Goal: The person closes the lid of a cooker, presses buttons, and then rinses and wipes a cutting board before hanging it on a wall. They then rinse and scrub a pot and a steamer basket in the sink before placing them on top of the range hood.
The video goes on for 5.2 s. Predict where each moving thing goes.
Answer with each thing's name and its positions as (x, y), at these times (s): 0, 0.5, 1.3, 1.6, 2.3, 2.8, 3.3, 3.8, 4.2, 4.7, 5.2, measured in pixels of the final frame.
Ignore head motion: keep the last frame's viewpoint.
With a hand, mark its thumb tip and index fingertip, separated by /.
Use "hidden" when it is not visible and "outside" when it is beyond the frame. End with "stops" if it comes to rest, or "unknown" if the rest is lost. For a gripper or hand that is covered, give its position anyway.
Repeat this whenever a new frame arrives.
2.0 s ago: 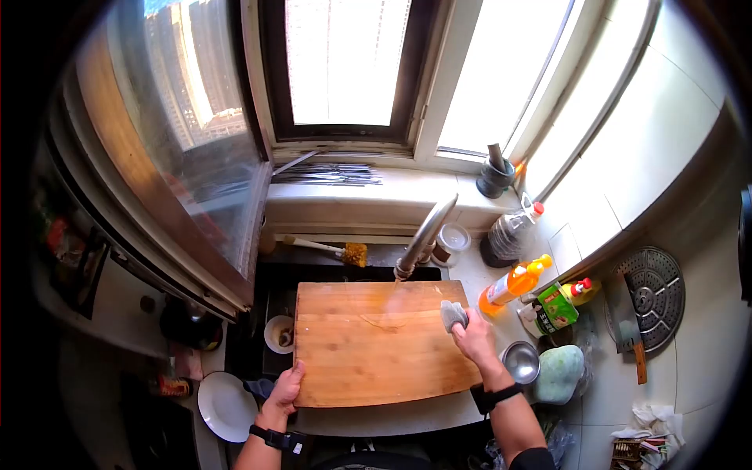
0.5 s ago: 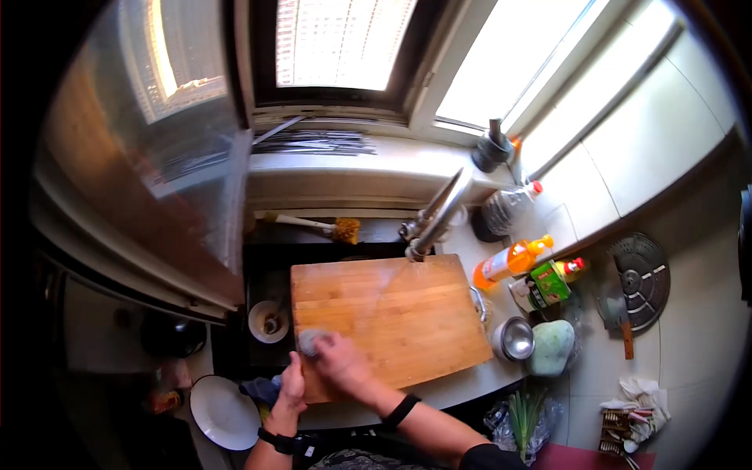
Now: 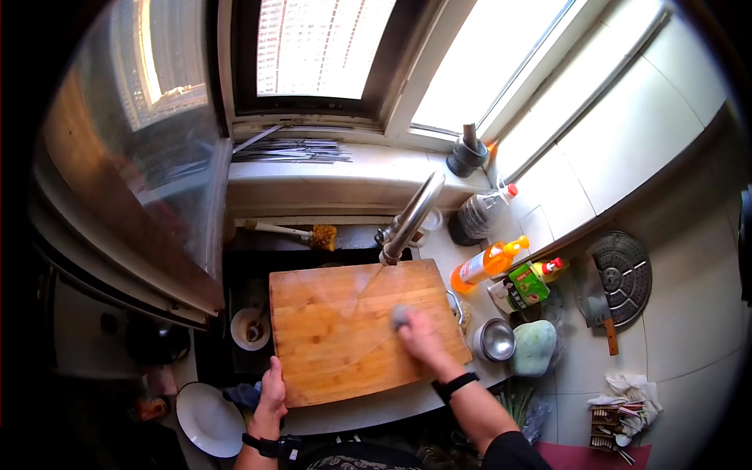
wooden cutting board: (364, 331) (362, 333) (363, 332) (364, 332) (369, 331) (377, 333) (413, 372) (456, 384) (454, 392) (475, 401) (507, 388)
gray scrubbing cloth: (401, 316) (432, 302) (391, 303) (376, 303) (443, 252) stops
right hand: (403, 333)/(401, 323) (435, 307)/(438, 298) (391, 276)/(392, 269) (387, 312)/(385, 296) (442, 290)/(454, 274) (465, 327)/(464, 326) (515, 364)/(510, 352) (560, 388)/(550, 367) (577, 393)/(555, 392) (602, 423)/(588, 415) (589, 417)/(575, 420)

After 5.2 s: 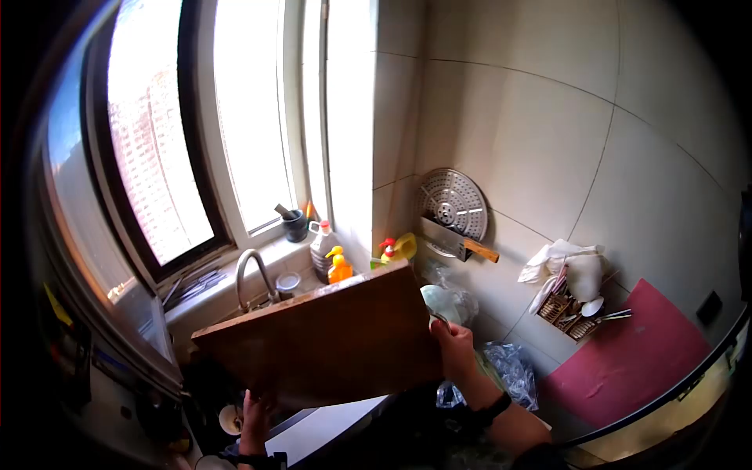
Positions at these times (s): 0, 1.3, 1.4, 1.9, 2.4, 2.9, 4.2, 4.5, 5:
wooden cutting board: (329, 341) (494, 182) (491, 185) (485, 194) (483, 203) (481, 214) stops
left hand: (269, 393)/(265, 382) (302, 361)/(302, 348) (297, 363)/(297, 350) (308, 361)/(307, 351) (316, 367)/(315, 355) (319, 367)/(319, 357) (322, 380)/(319, 369) (328, 384)/(327, 375) (278, 418)/(280, 417)
right hand: (432, 322)/(426, 334) (566, 203)/(562, 208) (563, 204)/(560, 210) (559, 214)/(559, 219) (552, 224)/(552, 230) (544, 240)/(543, 242) (542, 221)/(559, 215) (511, 242)/(514, 235) (397, 362)/(393, 352)

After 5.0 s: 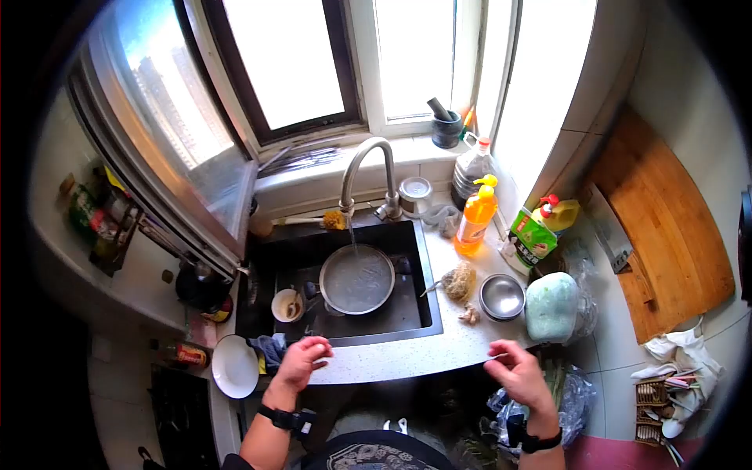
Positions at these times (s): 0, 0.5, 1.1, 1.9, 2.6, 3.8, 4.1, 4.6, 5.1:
gray scrubbing cloth: (441, 219) (441, 219) (441, 219) (441, 219) (441, 219) (441, 219) (441, 219) (441, 219) (397, 254)
steel pot with black handles: (357, 278) (357, 278) (357, 278) (357, 278) (361, 285) (361, 296) stops
left hand: (323, 345)/(326, 344) (294, 299)/(298, 295) (295, 287)/(297, 286) (311, 282)/(309, 282) (317, 295)/(308, 282) (324, 323)/(315, 314) (325, 324)/(317, 315) (322, 320)/(315, 311) (322, 318)/(315, 311)
right hand: (489, 364)/(493, 348) (440, 347)/(455, 339) (415, 329)/(427, 323) (395, 261)/(402, 256) (389, 315)/(400, 311) (410, 314)/(421, 311) (421, 314)/(431, 312) (405, 265)/(417, 256) (425, 230)/(430, 225)

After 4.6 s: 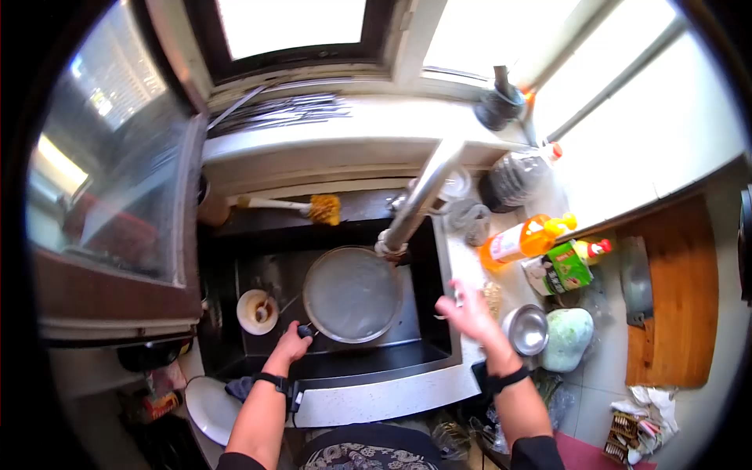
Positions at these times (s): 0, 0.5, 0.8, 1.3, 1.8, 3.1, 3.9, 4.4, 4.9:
gray scrubbing cloth: (468, 221) (413, 268) (377, 298) (310, 277) (307, 289) (377, 224) (374, 218) (375, 221) (360, 286)
right hand: (441, 302)/(451, 284) (449, 233)/(455, 226) (392, 306)/(388, 290) (309, 287)/(313, 279) (313, 299)/(311, 293) (394, 224)/(387, 205) (393, 213)/(387, 198) (394, 216)/(388, 199) (372, 296)/(365, 290)

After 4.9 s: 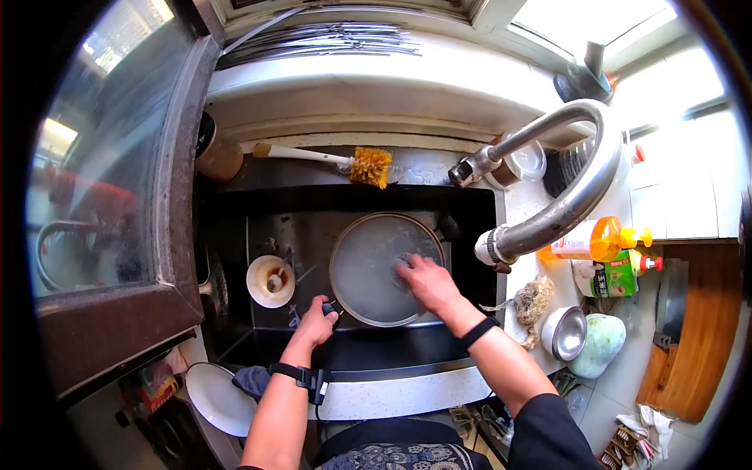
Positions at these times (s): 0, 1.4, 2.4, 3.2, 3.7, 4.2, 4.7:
gray scrubbing cloth: (403, 266) (369, 309) hidden (452, 182) (446, 188) (392, 273) (355, 260)
steel pot with black handles: (387, 270) (405, 285) (408, 287) (402, 284) (390, 284) stops
left hand: (335, 315)/(325, 300) (369, 323)/(368, 326) (427, 334)/(403, 336) (337, 309)/(345, 315) (320, 295)/(327, 309) (337, 304)/(329, 294) (341, 300)/(332, 295)
right hand: (416, 278)/(407, 269) (374, 319)/(372, 316) (395, 315)/(382, 323) (459, 188)/(468, 156) (450, 191)/(459, 173) (393, 278)/(387, 271) (352, 263)/(353, 258)

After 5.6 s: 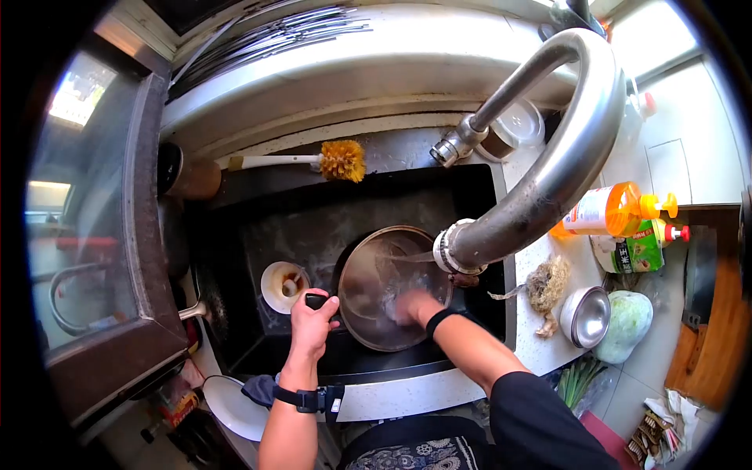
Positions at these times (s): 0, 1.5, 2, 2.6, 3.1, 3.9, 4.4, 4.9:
gray scrubbing cloth: (394, 308) (358, 280) (364, 263) (362, 270) (360, 275) (409, 332) (373, 334) (412, 266)
left hand: (336, 300)/(326, 297) (345, 304)/(334, 299) (347, 309)/(335, 303) (353, 310)/(340, 303) (344, 308)/(333, 304) (329, 299)/(321, 300) (329, 286)/(321, 288) (324, 284)/(315, 282)
right hand: (398, 312)/(399, 307) (356, 268)/(354, 266) (365, 253)/(364, 253) (404, 228)/(393, 233) (357, 264)/(352, 267) (410, 344)/(407, 334) (380, 341)/(380, 334) (427, 279)/(423, 266)

